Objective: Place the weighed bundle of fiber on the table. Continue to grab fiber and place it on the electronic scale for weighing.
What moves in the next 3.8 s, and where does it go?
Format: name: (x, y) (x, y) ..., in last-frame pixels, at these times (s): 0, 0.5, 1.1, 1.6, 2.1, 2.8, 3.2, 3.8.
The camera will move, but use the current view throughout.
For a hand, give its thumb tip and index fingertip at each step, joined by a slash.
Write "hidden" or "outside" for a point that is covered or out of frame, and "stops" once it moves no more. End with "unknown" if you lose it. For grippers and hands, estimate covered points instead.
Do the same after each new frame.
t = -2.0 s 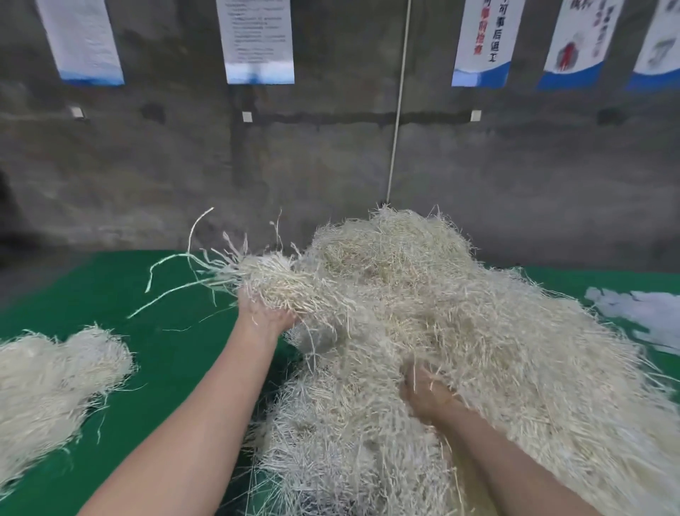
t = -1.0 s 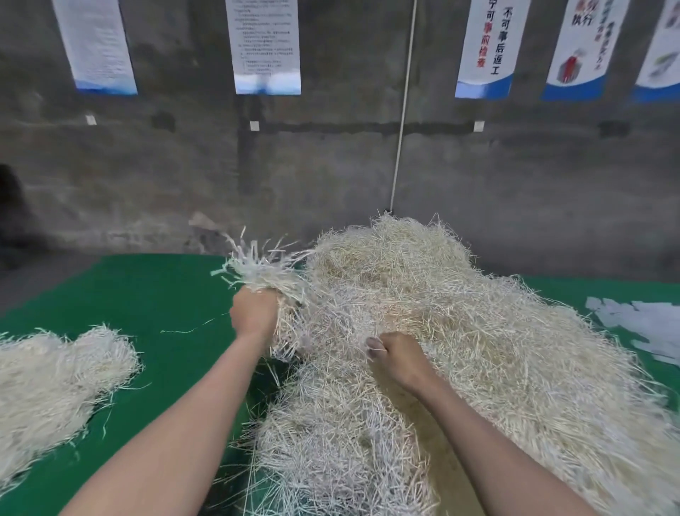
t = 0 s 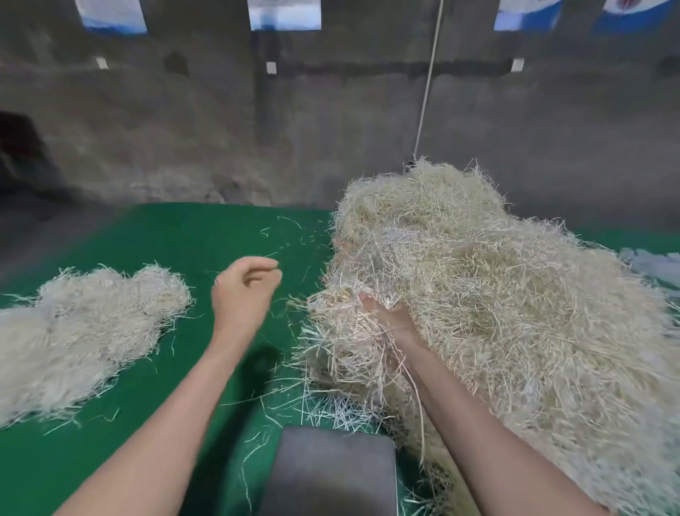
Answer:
bundle of pale straw fiber: (348, 340) (295, 422) (308, 490) (299, 479) stops
left hand: (287, 272)/(284, 257) (293, 397)/(300, 405) (304, 461)/(318, 423) (297, 444)/(297, 399) (260, 397)/(266, 385) (254, 394)/(262, 385) (255, 394)/(263, 386) (274, 427)/(284, 417)
right hand: (355, 292)/(387, 299) (300, 423)/(317, 388) (343, 472)/(339, 413) (334, 451)/(349, 387) (379, 388)/(372, 372) (387, 386)/(368, 376) (380, 386)/(362, 377) outside/(325, 401)

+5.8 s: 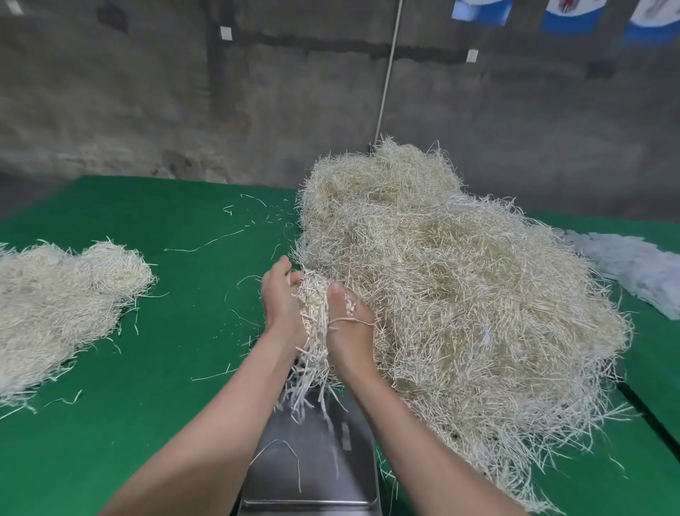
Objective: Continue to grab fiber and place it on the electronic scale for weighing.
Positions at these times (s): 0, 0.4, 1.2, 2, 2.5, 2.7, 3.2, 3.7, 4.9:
bundle of pale straw fiber: (314, 325) (306, 300) (331, 298) (332, 301) (339, 292) (317, 284) (339, 310) (307, 304) (151, 296)
left hand: (290, 256)/(303, 259) (286, 278)/(299, 285) (343, 263)/(327, 267) (323, 288)/(339, 289) (318, 268)/(347, 282) (303, 270)/(322, 274) (330, 274)/(335, 283) (287, 285)/(316, 301) (163, 312)/(167, 308)
right hand: (325, 280)/(311, 292) (313, 305)/(305, 316) (338, 248)/(330, 249) (339, 263)/(334, 286) (362, 244)/(361, 236) (308, 289)/(312, 300) (347, 259)/(359, 243) (319, 289)/(332, 283) (189, 285)/(181, 285)

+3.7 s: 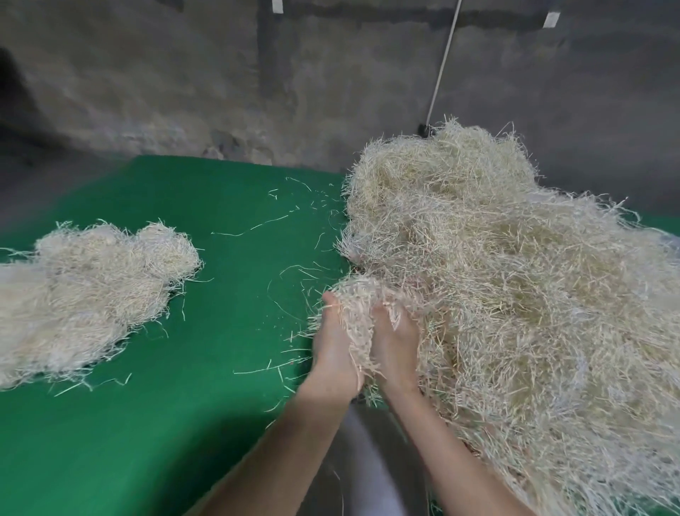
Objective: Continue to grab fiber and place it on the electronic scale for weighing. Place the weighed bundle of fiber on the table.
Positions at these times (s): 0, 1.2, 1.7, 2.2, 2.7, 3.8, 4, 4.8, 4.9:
bundle of pale straw fiber: (361, 319) (197, 291) (198, 231) (178, 243) (178, 237) (196, 239) stops
bundle of pale straw fiber: hidden hidden hidden hidden hidden hidden hidden (456, 187) (438, 204)
left hand: (338, 292)/(368, 309) (207, 305)/(211, 300) (195, 248)/(190, 242) (179, 245)/(157, 256) (196, 270)/(202, 247) (360, 337)/(362, 345) (393, 320)/(394, 320) (480, 217)/(444, 199) (464, 209)/(436, 208)
right hand: (374, 300)/(388, 291) (234, 279)/(225, 279) (192, 370)/(186, 296) (234, 351)/(270, 301) (209, 328)/(196, 322) (440, 327)/(437, 249) (455, 320)/(442, 245) (479, 203)/(474, 157) (486, 209)/(501, 180)

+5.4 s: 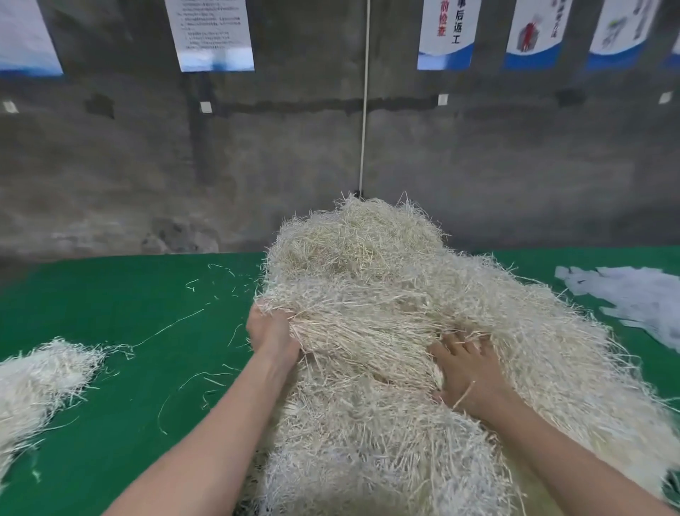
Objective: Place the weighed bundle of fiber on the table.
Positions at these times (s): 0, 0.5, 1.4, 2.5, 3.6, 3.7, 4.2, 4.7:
bundle of pale straw fiber: (319, 325) (292, 304) (312, 327) (296, 283) (260, 310) (228, 297) (310, 329) (278, 279)
left hand: (282, 326)/(259, 305) (276, 283)/(280, 278) (276, 334)/(288, 318) (306, 262)/(299, 258) (250, 277)/(260, 273) (228, 265)/(235, 263) (343, 300)/(341, 275) (281, 295)/(278, 300)
right hand: (429, 387)/(428, 344) (343, 334)/(358, 286) (409, 361)/(402, 320) (333, 338)/(331, 332) (410, 417)/(395, 373) (409, 414)/(402, 367) (361, 349)/(344, 328) (377, 348)/(374, 346)

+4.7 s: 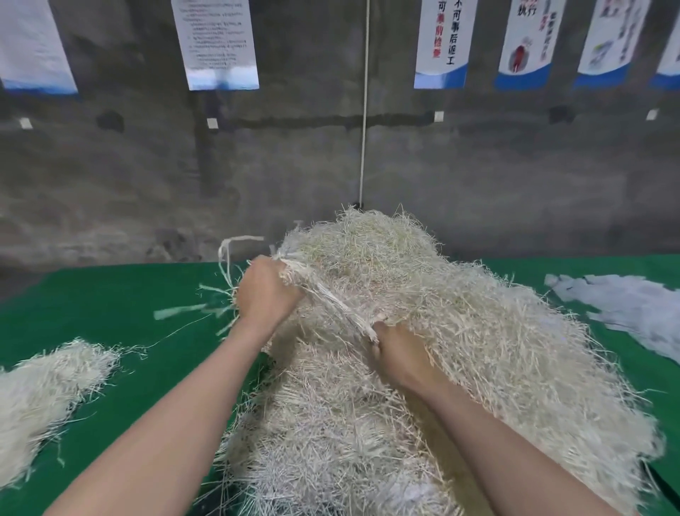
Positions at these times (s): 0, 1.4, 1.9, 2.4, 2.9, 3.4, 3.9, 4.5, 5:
bundle of pale straw fiber: (287, 279) (312, 309) (314, 307) (280, 301) (327, 315) (264, 297) (282, 293) (290, 304) (297, 325)
left hand: (289, 293)/(287, 297) (302, 324)/(310, 311) (294, 322)/(306, 295) (265, 313)/(284, 300) (319, 334)/(313, 288) (277, 276)/(272, 266) (283, 273)/(285, 269) (308, 291)/(290, 280) (323, 309)/(308, 299)
right hand: (373, 341)/(371, 340) (375, 373)/(360, 311) (366, 367)/(368, 321) (352, 372)/(351, 348) (334, 324)/(350, 273) (397, 344)/(383, 336) (323, 297)/(319, 284) (304, 307)/(305, 291) (317, 312)/(319, 267)

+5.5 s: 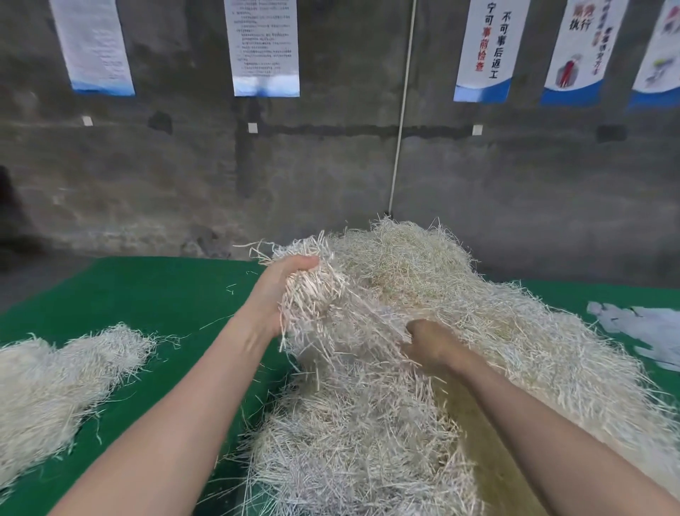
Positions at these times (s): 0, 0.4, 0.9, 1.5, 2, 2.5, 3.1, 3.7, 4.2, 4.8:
bundle of pale straw fiber: (310, 289) (301, 287) (286, 293) (324, 317) (298, 316) (253, 307) (316, 334) (276, 293) (257, 335) outside
left hand: (323, 260)/(312, 257) (318, 259)/(314, 255) (305, 264)/(300, 258) (328, 339)/(323, 320) (295, 290)/(300, 292) (249, 280)/(252, 280) (347, 352)/(329, 282) (267, 271)/(277, 268) (266, 304)/(277, 314) (174, 458)/(175, 416)
right hand: (397, 345)/(402, 340) (385, 335)/(375, 288) (378, 349)/(370, 324) (355, 312)/(360, 313) (394, 355)/(407, 367) (428, 374)/(442, 380) (367, 274)/(351, 273) (378, 333)/(385, 355) (221, 317)/(251, 248) outside/(248, 463)

